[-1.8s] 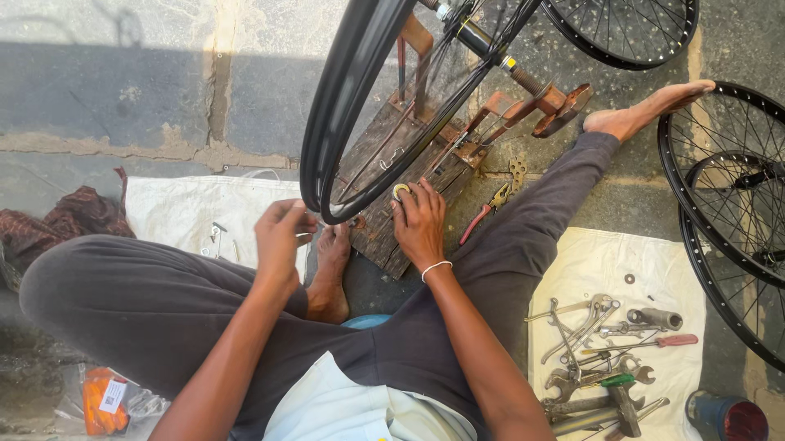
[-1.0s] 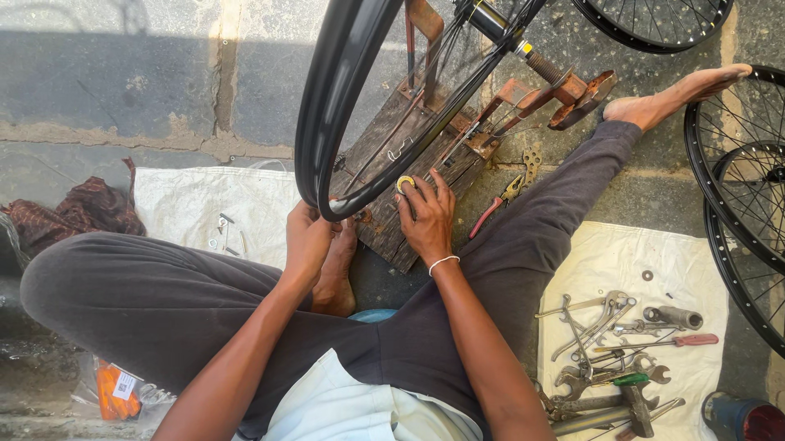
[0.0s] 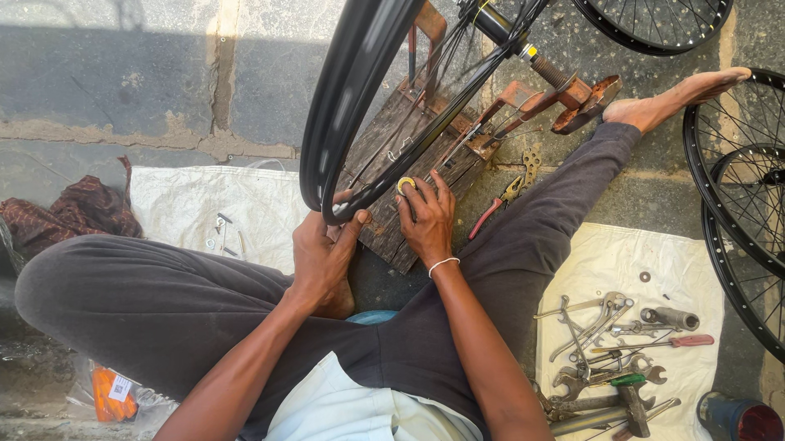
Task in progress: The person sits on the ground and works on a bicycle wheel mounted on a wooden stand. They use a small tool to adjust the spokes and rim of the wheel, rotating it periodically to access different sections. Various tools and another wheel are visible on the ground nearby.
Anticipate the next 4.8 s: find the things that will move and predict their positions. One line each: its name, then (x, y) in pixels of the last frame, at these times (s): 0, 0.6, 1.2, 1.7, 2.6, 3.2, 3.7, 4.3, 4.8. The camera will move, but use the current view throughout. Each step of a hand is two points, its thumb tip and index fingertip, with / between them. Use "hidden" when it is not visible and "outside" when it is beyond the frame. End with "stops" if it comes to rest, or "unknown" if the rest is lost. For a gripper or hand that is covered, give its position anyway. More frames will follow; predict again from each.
black spoked bicycle wheel: (420, 74) (424, 77) (417, 73) (434, 63) outside (447, 66) (435, 72) stops
small round metal spoke wrench: (406, 186) (408, 187) (405, 186) (371, 191) (412, 190) (431, 190) (411, 188) stops
left hand: (363, 215)/(348, 196) (396, 85)/(362, 42) (364, 213)/(352, 193) (347, 226)/(320, 181) (420, 112)/(412, 27) (274, 171)/(298, 175) (326, 191)/(338, 196) (371, 211)/(355, 187) (368, 211)/(355, 193)
right hand: (401, 199)/(406, 186) (402, 199)/(406, 186) (400, 200)/(405, 187) (376, 208)/(374, 185) (394, 98)/(420, 57) (425, 197)/(433, 185) (404, 201)/(410, 187) stops

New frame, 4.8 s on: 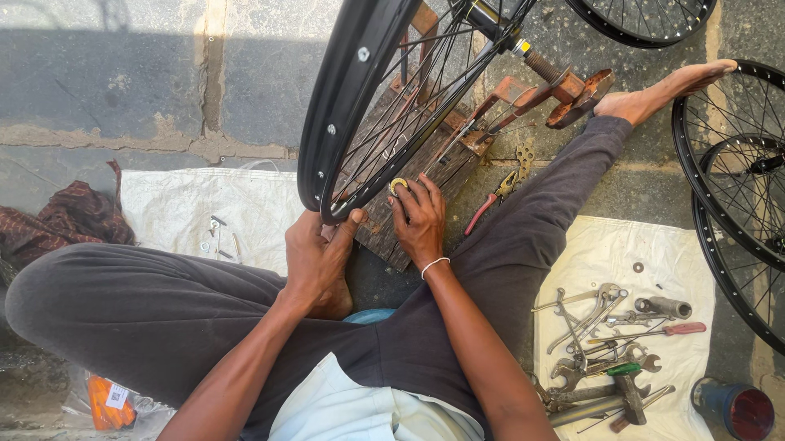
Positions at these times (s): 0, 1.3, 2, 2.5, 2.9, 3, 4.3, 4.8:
black spoked bicycle wheel: (415, 74) (413, 72) (474, 6) outside (435, 59) (424, 76) (410, 82) (408, 80)
small round metal spoke wrench: (399, 187) (398, 188) hidden hidden (477, 89) (433, 165) (397, 189) (396, 190)
left hand: (356, 214)/(343, 196) (352, 215)/(339, 196) (361, 188)/(328, 133) (408, 109)/(375, 8) (299, 154)/(335, 120) (266, 181)/(303, 180) (343, 213)/(342, 202) (358, 215)/(340, 193)
right hand: (393, 200)/(397, 186) (393, 202)/(398, 188) (359, 173)/(327, 119) (392, 81)/(395, 31) (463, 118)/(467, 104) (429, 170)/(434, 158) (392, 202)/(397, 189) (391, 202)/(395, 188)

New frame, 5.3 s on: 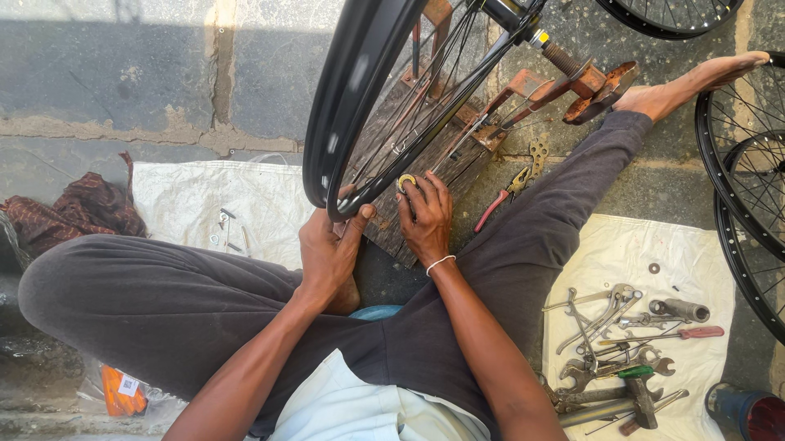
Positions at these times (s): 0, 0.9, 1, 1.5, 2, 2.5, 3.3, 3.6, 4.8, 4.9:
black spoked bicycle wheel: (421, 71) (425, 73) (418, 70) (420, 66) outside outside (464, 33) (434, 43) (519, 26) (518, 26)
small round metal spoke wrench: (406, 184) (404, 183) (404, 185) (406, 185) (378, 156) (448, 149) (524, 141) (464, 218) (423, 214) (411, 211)
left hand: (368, 210)/(353, 190) (355, 166)/(326, 150) (353, 200)/(334, 188) (357, 212)/(343, 192) (356, 190)/(309, 113) (396, 116)/(360, 24) (289, 162)/(326, 130) (347, 143)/(341, 141) (400, 146)/(377, 154) (399, 145)/(377, 154)
right hand: (401, 196)/(405, 182) (399, 197)/(404, 182) (398, 198)/(402, 183) (401, 199)/(406, 184) (369, 163)/(358, 116) (385, 55)/(416, 13) (513, 157)/(521, 152) (466, 222)/(469, 223) (415, 221)/(427, 216) (403, 217)/(414, 212)

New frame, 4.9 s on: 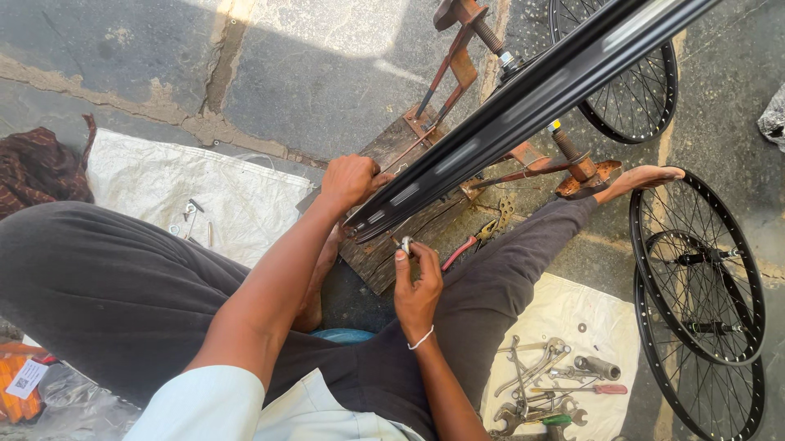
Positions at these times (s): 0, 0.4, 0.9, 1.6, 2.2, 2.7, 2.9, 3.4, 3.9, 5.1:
black spoked bicycle wheel: (521, 104) (518, 107) (518, 105) (507, 107) (486, 106) (474, 92) (491, 74) (558, 107) (601, 121) (495, 82)
small round metal spoke wrench: (406, 246) (373, 249) (367, 251) (381, 267) (364, 245) (431, 224) (419, 202) (442, 192) (478, 176) (409, 209)
left hand: (395, 178)/(369, 181) (393, 177)/(370, 180) (393, 177)/(371, 180) (376, 176)/(366, 178) (374, 176)/(360, 177) (374, 160)/(365, 158) (355, 149)/(356, 178) (401, 195)/(394, 186) (444, 176)/(429, 179) (389, 139)/(388, 133)
right hand: (400, 252)/(407, 247) (358, 243)/(378, 246) (359, 237)/(372, 249) (350, 234)/(384, 268) (358, 233)/(371, 237) (418, 229)/(423, 223) (409, 220)/(429, 194) (426, 228)/(409, 182) (461, 215)/(446, 156) (406, 238)/(414, 224)

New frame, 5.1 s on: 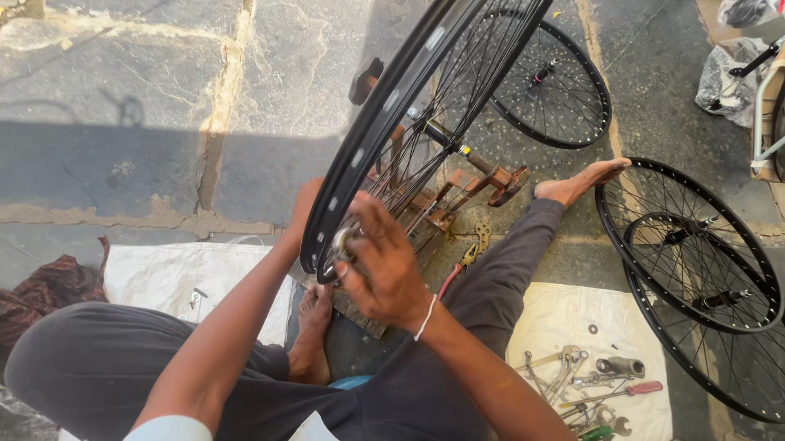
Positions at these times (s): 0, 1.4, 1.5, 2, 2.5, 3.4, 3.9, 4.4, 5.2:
black spoked bicycle wheel: (420, 126) (459, 133) (457, 133) (421, 131) (376, 128) (403, 139) (388, 131) (401, 117) (411, 123)
small round metal spoke wrench: (346, 239) (323, 279) (319, 279) (317, 281) (298, 276) (318, 282) (346, 241) (323, 213) (335, 190)
left hand: (344, 193)/(344, 189) (365, 214)/(338, 222) (366, 214)/(339, 222) (366, 215)/(339, 224) (351, 210)/(340, 216) (343, 213)/(336, 218) (304, 195)/(316, 223) (293, 221)/(297, 215) (303, 198)/(320, 185)
right hand: (349, 264)/(355, 251) (309, 267)/(316, 261) (307, 265)/(312, 258) (307, 267)/(312, 265) (276, 259)/(300, 275) (308, 272)/(321, 279) (343, 255)/(352, 236) (324, 241)/(316, 198) (332, 212)/(341, 190)

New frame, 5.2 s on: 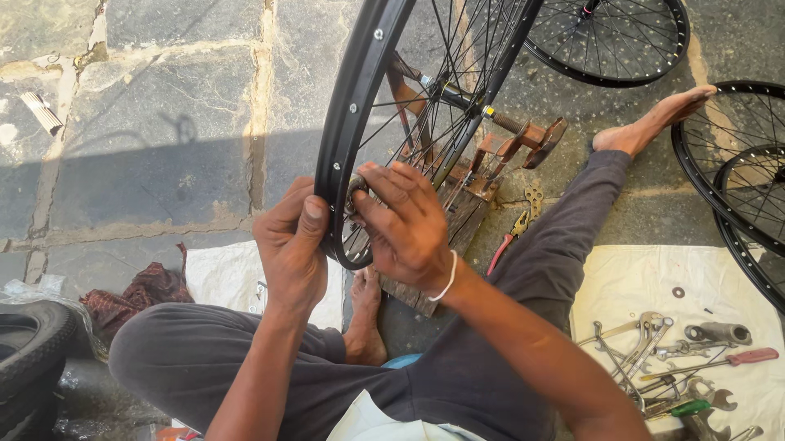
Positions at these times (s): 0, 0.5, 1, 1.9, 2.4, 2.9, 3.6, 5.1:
black spoked bicycle wheel: (427, 108) (431, 108) (438, 103) (435, 109) (430, 109) (431, 128) (477, 113) (446, 121)
small round metal spoke wrench: (357, 194) (355, 198) (406, 177) (360, 192) (378, 147) (414, 247) (436, 310) (372, 279)
left hand: (322, 207)/(342, 190) (325, 201)/(327, 190) (299, 199)/(310, 181) (327, 200)/(337, 183) (330, 161)/(349, 164) (376, 190)/(382, 204) (399, 211)/(386, 219) (402, 210)/(386, 219)
right hand: (360, 216)/(361, 193) (361, 193)/(362, 171) (387, 194)/(409, 170) (350, 184)/(354, 170) (379, 159)/(387, 136) (386, 293)/(392, 279) (432, 316)/(439, 312) (364, 271)/(363, 261)

